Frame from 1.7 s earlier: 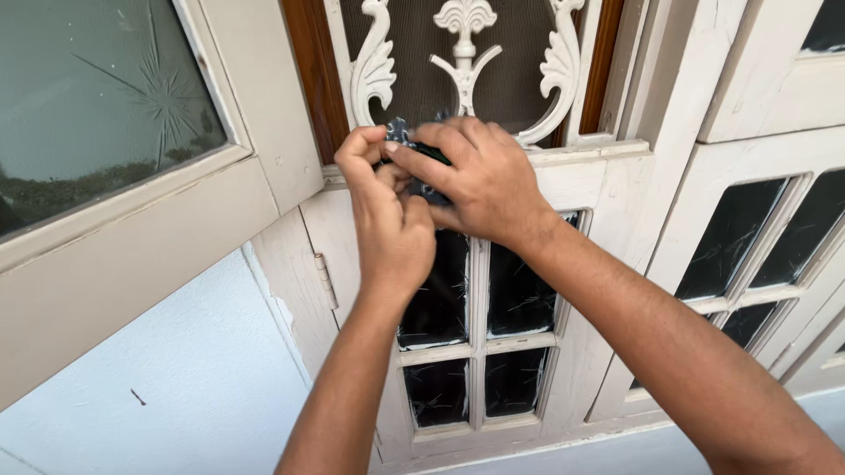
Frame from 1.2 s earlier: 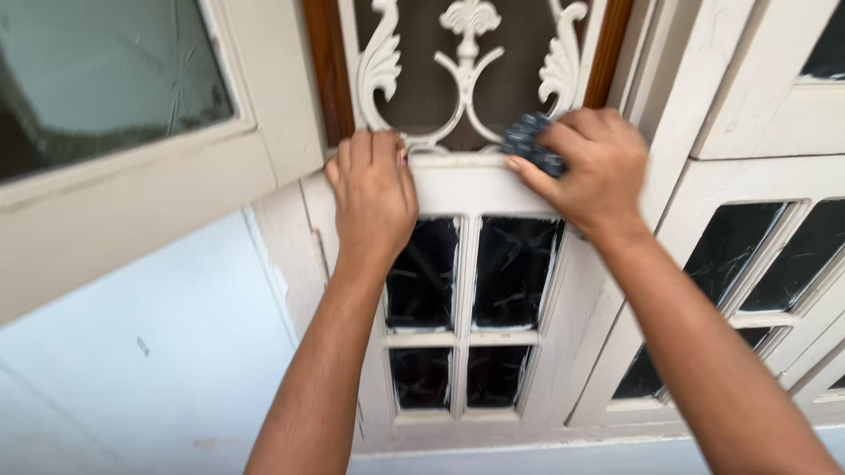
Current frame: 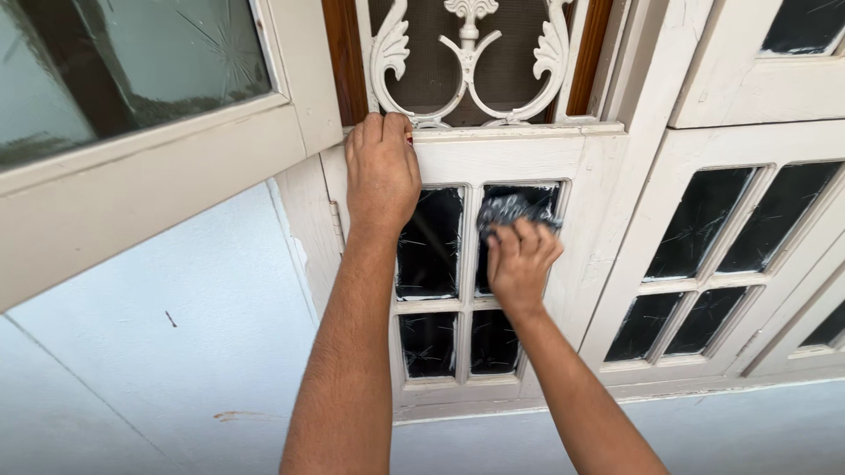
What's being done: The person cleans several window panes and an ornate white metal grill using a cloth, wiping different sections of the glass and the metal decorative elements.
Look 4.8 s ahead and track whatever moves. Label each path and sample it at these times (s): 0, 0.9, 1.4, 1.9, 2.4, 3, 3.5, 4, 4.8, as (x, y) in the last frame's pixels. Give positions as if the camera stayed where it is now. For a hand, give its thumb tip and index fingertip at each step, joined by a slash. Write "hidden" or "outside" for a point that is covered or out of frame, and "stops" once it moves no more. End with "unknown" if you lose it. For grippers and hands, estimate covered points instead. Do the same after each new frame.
dark blue patterned cloth: (510, 215) (464, 252) (436, 248) (433, 276) (491, 299) (601, 328) (602, 425) (490, 435) (330, 449)
small white four-pane window shutter: (467, 274) (467, 274) (467, 274) (467, 274) (467, 274) (467, 274) (461, 332) (292, 389) (271, 397)
left hand: (404, 138)/(409, 128) (449, 154)/(413, 125) (434, 161)/(401, 134) (435, 159)/(401, 131) (435, 161)/(403, 132) (462, 151)/(407, 128) (499, 258)/(453, 189) outside outside
right hand: (488, 235)/(496, 226) (462, 262)/(469, 262) (412, 282)/(411, 282) (445, 278)/(442, 276) (489, 296)/(487, 290) (640, 322)/(633, 327) (604, 329)/(600, 323) unknown

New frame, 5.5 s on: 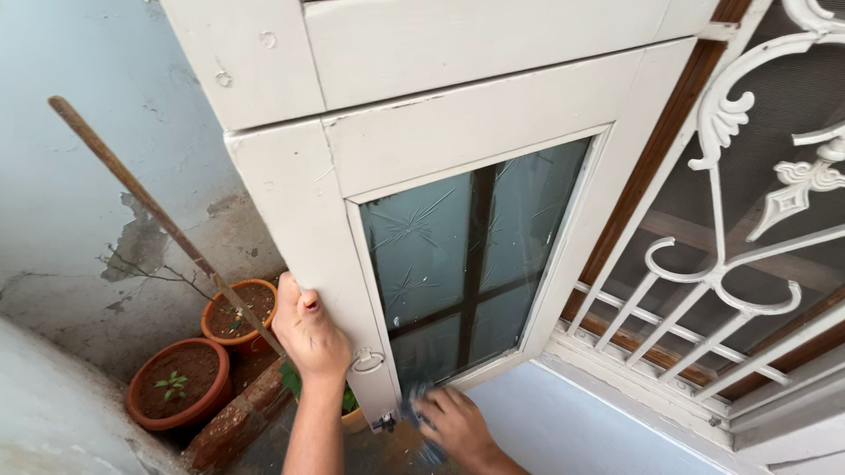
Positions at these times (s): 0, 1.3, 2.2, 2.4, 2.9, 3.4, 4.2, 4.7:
dark blue patterned cloth: (422, 416) (746, 165) outside (365, 70) outside outside (456, 10) (514, 7)
left hand: (304, 300)/(324, 284) (280, 259)/(211, 192) outside/(194, 17) outside/(193, 13) (98, 31)/(195, 41) outside/(197, 52) (175, 4)/(210, 63) (172, 10)/(213, 64)
right hand: (425, 427)/(423, 396) (769, 172)/(832, 130) outside outside outside unknown

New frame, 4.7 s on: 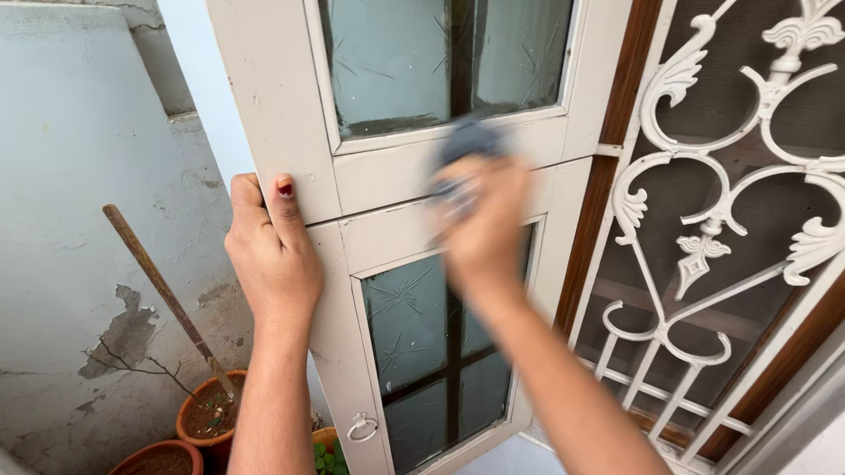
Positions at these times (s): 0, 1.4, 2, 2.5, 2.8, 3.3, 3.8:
dark blue patterned cloth: (463, 165) (585, 307) (636, 342) (654, 382) (620, 435) (625, 438) (758, 390)
left hand: (280, 176)/(284, 197) (578, 334)/(577, 315) (628, 314)/(605, 272) (600, 297)/(590, 275) (600, 298)/(591, 279) stops
right hand: (447, 202)/(455, 178) (565, 334)/(565, 311) (632, 392)/(631, 357) (637, 416)/(638, 378) (614, 457)/(614, 423) (632, 452)/(636, 429) (735, 407)/(783, 385)

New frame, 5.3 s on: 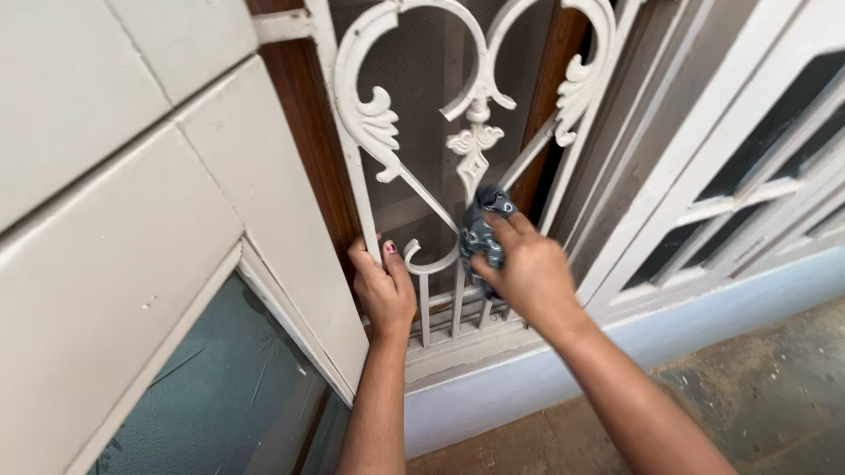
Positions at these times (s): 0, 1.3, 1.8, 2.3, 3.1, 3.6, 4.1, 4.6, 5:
dark blue patterned cloth: (486, 235) (443, 292) (452, 333) (460, 329) (493, 328) (490, 333) (463, 343) (435, 373) (433, 300)
right hand: (480, 245)/(490, 207) (446, 306)/(434, 274) (457, 336)/(467, 321) (466, 338)/(471, 315) (494, 308)/(506, 306) (490, 330)/(499, 318) (460, 339)/(470, 319) (428, 361)/(437, 332) (440, 301)/(440, 265)

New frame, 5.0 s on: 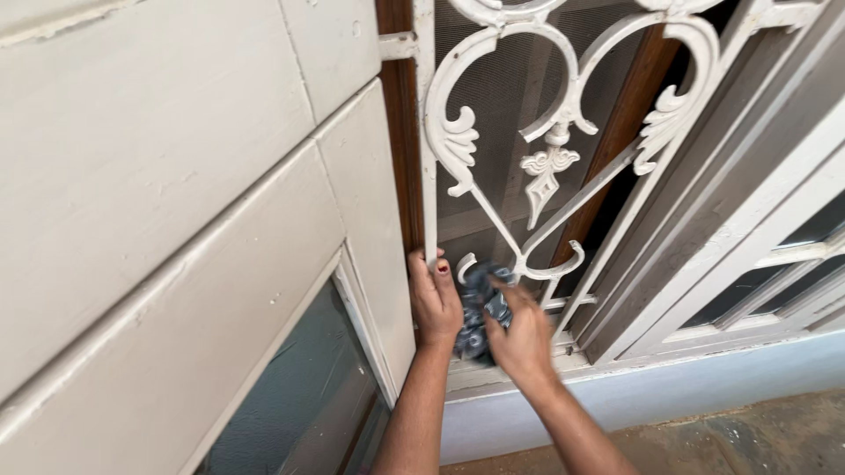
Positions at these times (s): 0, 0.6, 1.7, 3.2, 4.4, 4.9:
dark blue patterned cloth: (481, 310) (538, 314) (555, 352) (624, 214) (540, 395) (718, 209)
left hand: (442, 267)/(440, 253) (441, 264)/(440, 257) (572, 347)/(573, 320) (585, 272)/(564, 226) (556, 276)/(551, 260) (554, 278)/(549, 264)
right hand: (487, 312)/(491, 277) (542, 296)/(545, 282) (567, 331)/(542, 336) (616, 239)/(644, 204) (538, 397)/(531, 374) (668, 231)/(714, 198)

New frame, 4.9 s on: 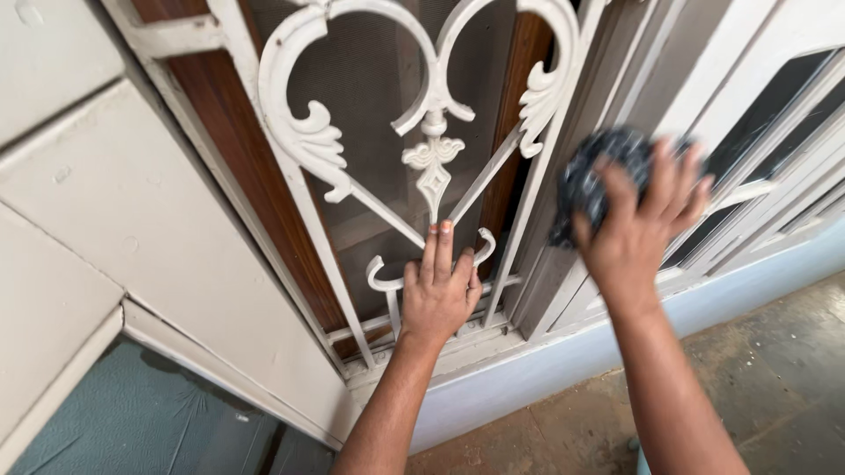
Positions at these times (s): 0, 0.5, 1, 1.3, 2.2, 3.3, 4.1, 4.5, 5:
dark blue patterned cloth: (611, 178) (582, 273) (595, 189) (570, 279) (695, 75) (585, 136) (511, 110) (557, 9) (551, 172)
left hand: (470, 267)/(464, 253) (468, 271)/(464, 252) (472, 277)/(455, 241) (504, 264)/(479, 222) (591, 246)/(593, 226) (587, 161)/(593, 123) (529, 162)/(539, 133) outside (565, 165)/(553, 141)
right hand: (571, 204)/(605, 168) (593, 280)/(591, 262) (562, 205)/(591, 175) (561, 289)/(575, 266) (663, 126)/(732, 45) (776, 192)/(750, 187) (646, 119)/(637, 118) (629, 105)/(615, 107) (637, 136)/(628, 124)

